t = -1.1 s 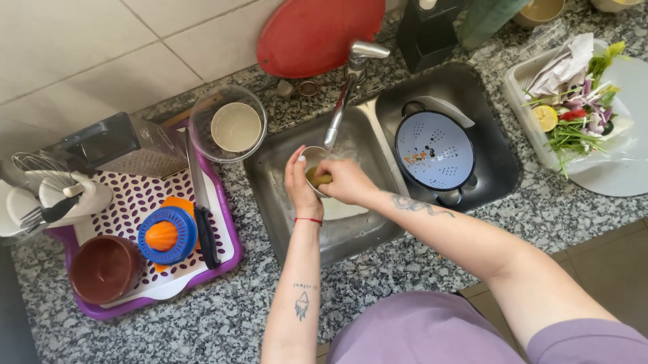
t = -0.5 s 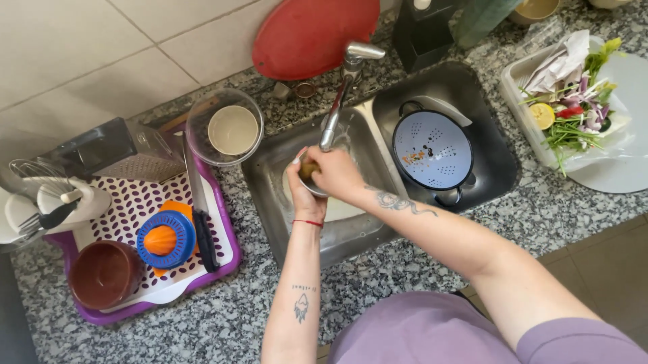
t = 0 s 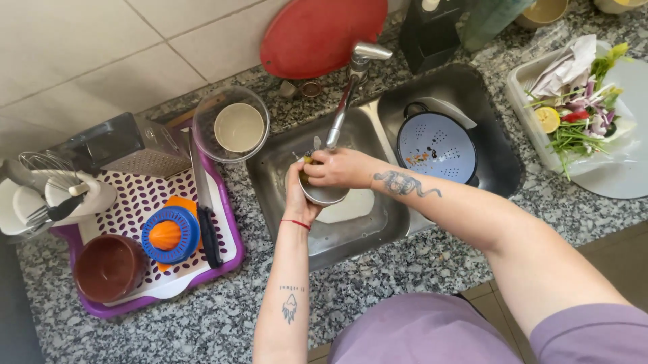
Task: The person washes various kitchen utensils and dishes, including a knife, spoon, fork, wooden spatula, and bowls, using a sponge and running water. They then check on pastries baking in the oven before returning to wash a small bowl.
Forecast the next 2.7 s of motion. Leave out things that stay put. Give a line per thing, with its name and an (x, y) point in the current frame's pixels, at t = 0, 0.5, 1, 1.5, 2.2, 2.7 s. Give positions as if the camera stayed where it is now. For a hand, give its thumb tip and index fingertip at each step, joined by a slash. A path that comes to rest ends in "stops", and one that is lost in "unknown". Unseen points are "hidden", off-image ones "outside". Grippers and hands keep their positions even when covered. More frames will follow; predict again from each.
small white bowl: (325, 185) (322, 155) (328, 161) (339, 169) (338, 173) (324, 169)
yellow-green sponge: (309, 161) (326, 154) (336, 141) (345, 128) hidden hidden
left hand: (305, 163)/(315, 156) (302, 150)/(314, 137) (299, 150)/(307, 148) (331, 175)/(330, 163) (331, 182)/(330, 171) (289, 157)/(304, 161)
right hand: (320, 172)/(312, 175) (316, 168)/(316, 172) (355, 112)/(355, 131) (332, 129)/(335, 120) (333, 135)/(332, 129) (340, 161)/(334, 160)

